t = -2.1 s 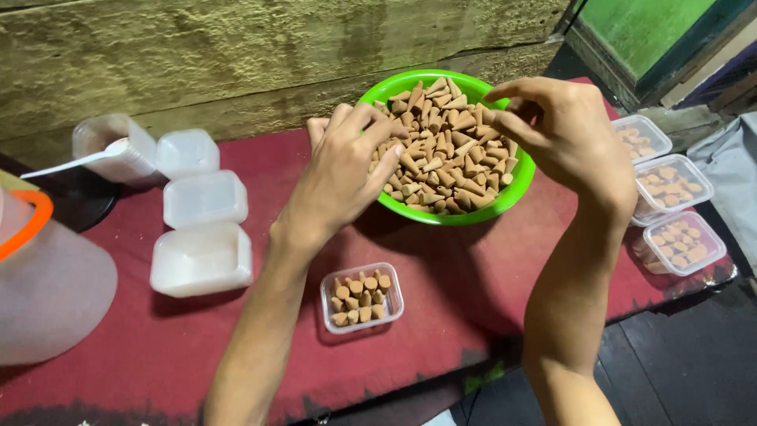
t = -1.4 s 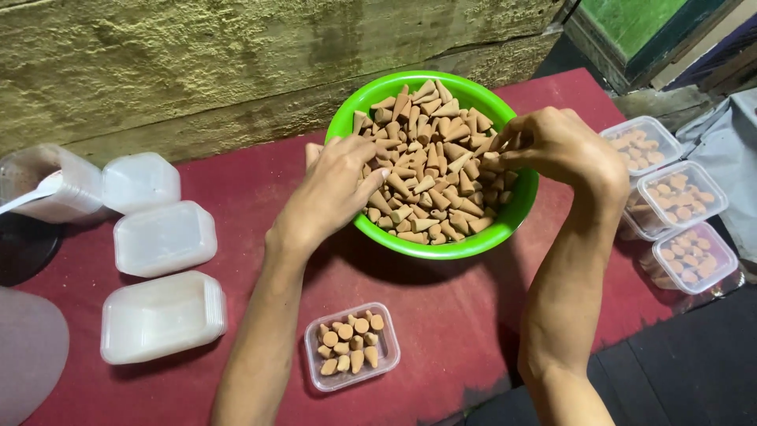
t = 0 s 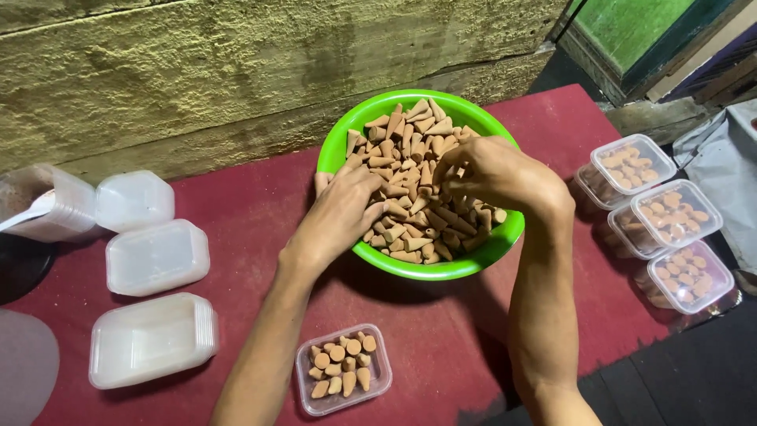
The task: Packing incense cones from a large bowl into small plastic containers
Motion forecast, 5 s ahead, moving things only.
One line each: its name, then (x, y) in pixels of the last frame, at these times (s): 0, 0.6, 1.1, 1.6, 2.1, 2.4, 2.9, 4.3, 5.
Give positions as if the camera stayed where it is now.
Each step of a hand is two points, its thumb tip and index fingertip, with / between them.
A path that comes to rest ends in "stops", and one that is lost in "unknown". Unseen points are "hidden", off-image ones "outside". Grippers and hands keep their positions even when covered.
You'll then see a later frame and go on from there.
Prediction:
left hand: (385, 210)/(379, 205) (382, 204)/(378, 194) (379, 200)/(378, 188) (383, 200)/(385, 190) (389, 200)/(394, 188) (388, 198)/(390, 186) (386, 197)/(387, 188) (381, 196)/(386, 185) (358, 194)/(361, 177)
right hand: (438, 190)/(433, 186) (455, 197)/(456, 183) (433, 222)/(451, 188) (477, 184)/(487, 176) (472, 207)/(474, 187) (473, 209)/(464, 187) (471, 196)/(459, 176) (411, 193)/(402, 182) (419, 182)/(421, 172)

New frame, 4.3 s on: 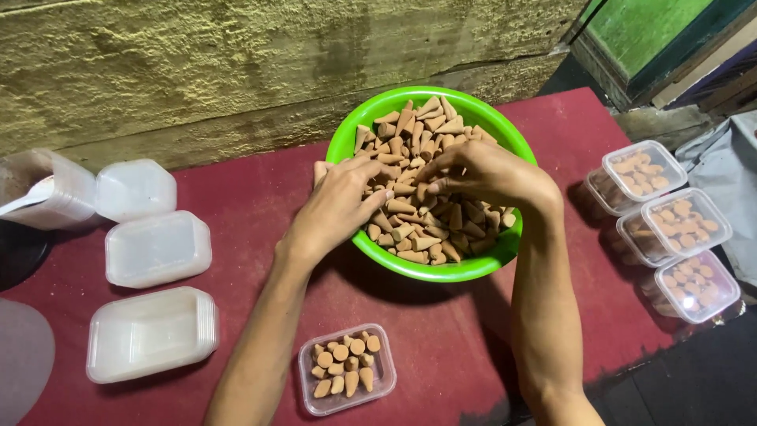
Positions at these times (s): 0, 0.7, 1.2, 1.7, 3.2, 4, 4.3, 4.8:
tan incense cone: hidden hidden hidden hidden (521, 153) (536, 150) (521, 158) (518, 158)
left hand: (391, 194)/(396, 182) (366, 191)/(369, 174) (345, 174)/(364, 155) (380, 223)/(376, 212) (406, 215)/(408, 200) (499, 216)/(501, 202) (462, 185)/(472, 164) (471, 232)/(482, 214)
right hand: (422, 192)/(412, 180) (428, 181)/(430, 170) (478, 165)/(482, 158) (479, 158)/(485, 167) (522, 153)/(513, 145) (538, 153)/(534, 143) (520, 163)/(516, 149) (522, 162)/(517, 152)

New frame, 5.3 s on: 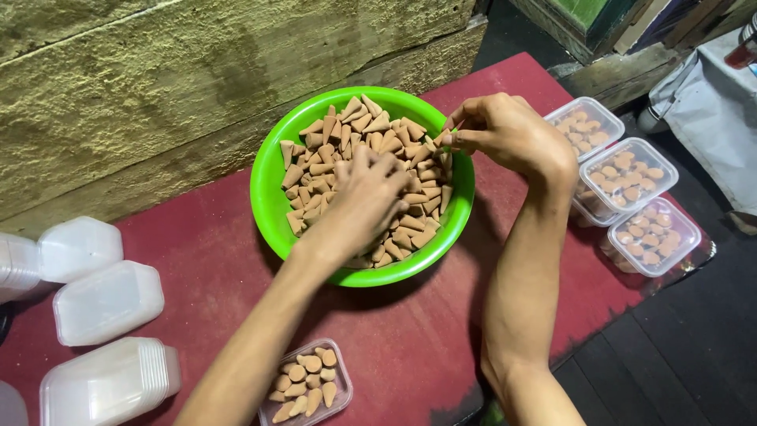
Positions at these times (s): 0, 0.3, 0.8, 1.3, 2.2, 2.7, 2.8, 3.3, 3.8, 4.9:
tan incense cone: hidden hidden (305, 218) (272, 236) (270, 400) (285, 402) (284, 403) (281, 408) (283, 405) (282, 399)
tan incense cone: (444, 138) (439, 149) (391, 173) (350, 207) (296, 384) (301, 386) (302, 386) (306, 388) (303, 395) (304, 387)
left hand: (395, 201)/(403, 195) (379, 212)/(377, 199) (290, 220)/(312, 200) (259, 244)/(267, 217) outside/(268, 417) (287, 412)/(281, 405) (283, 412)/(277, 405) outside/(281, 419) outside/(284, 417) outside/(273, 398)
right hand: (445, 143)/(442, 134) (443, 158)/(436, 144) (397, 173)/(386, 165) (353, 219)/(335, 199) (303, 423)/(310, 406) (306, 414)/(320, 392) (302, 409)/(313, 387) (308, 422)/(305, 407) outside/(294, 416) (327, 401)/(320, 405)

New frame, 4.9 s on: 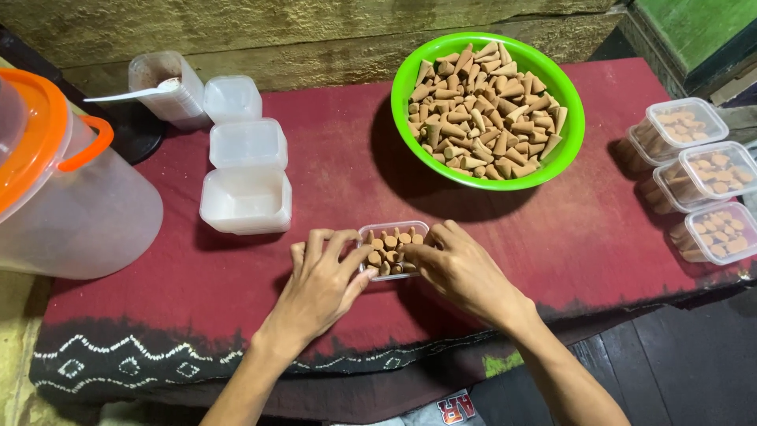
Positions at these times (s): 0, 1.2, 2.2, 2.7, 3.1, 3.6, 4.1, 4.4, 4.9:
left hand: (370, 274)/(368, 252) (448, 116)/(447, 102) (444, 132)/(442, 122) (443, 132)/(452, 121) (447, 133)/(446, 127) (448, 124)/(445, 119) (445, 124)/(455, 114) (447, 124)/(452, 116) (448, 129)/(461, 102)
right hand: (419, 260)/(411, 261) (506, 136)/(502, 121) (497, 111)/(508, 107) (501, 125)/(503, 119) (492, 132)/(499, 124) (493, 111)/(503, 111) (495, 117)/(506, 115) (498, 114)/(503, 114) (526, 136)/(527, 120)

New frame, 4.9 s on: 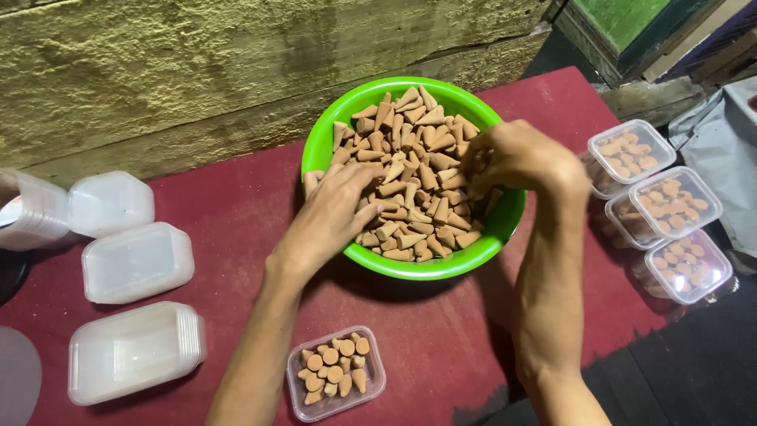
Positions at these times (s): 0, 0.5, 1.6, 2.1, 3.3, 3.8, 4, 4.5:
tan incense cone: hidden hidden hidden hidden (347, 358) (349, 348) (349, 349) (352, 377)
tan incense cone: hidden hidden (481, 168) (486, 155) (358, 367) (362, 353) (363, 350) (364, 363)
left hand: (377, 211)/(387, 177) (373, 208)/(376, 186) (414, 238)/(434, 217) (423, 211)/(432, 184) (348, 387)/(351, 369) (340, 385)/(342, 380) (342, 398)/(347, 384) (338, 409)/(348, 393)
right hand: (468, 198)/(467, 176) (486, 184)/(487, 170) (484, 182)/(480, 169) (489, 177)/(485, 162) (371, 390)/(366, 374) (375, 377)/(377, 365) (375, 373)/(377, 365) (373, 383)/(379, 380)

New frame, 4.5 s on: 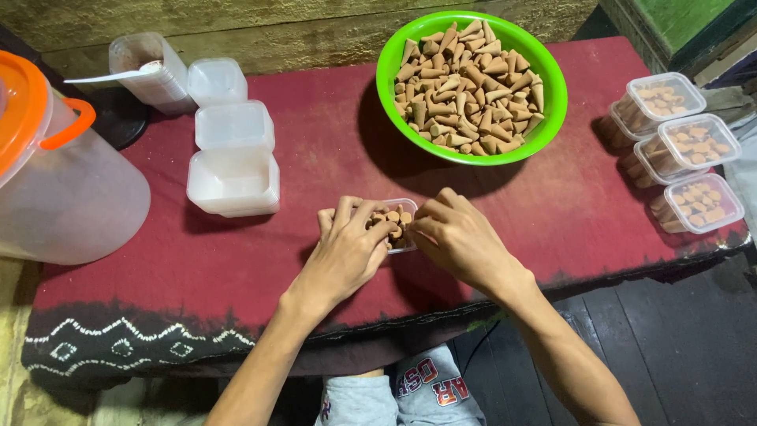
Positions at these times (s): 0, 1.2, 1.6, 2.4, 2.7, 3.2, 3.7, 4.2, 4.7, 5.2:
left hand: (384, 242)/(393, 234) (365, 245)/(381, 233) (372, 248)/(374, 243) (371, 242)/(380, 227) (377, 211)/(383, 198) (426, 111)/(430, 94) (413, 111)/(419, 104) (423, 106)/(422, 95) (417, 120)/(424, 108) (427, 115)/(433, 98)
right hand: (413, 235)/(418, 234) (426, 243)/(410, 234) (415, 247)/(408, 240) (423, 241)/(421, 235) (429, 218)/(441, 212) (473, 136)/(462, 127) (473, 117)/(462, 108) (465, 118)/(468, 112) (469, 125)/(471, 117) (483, 110)/(475, 99)

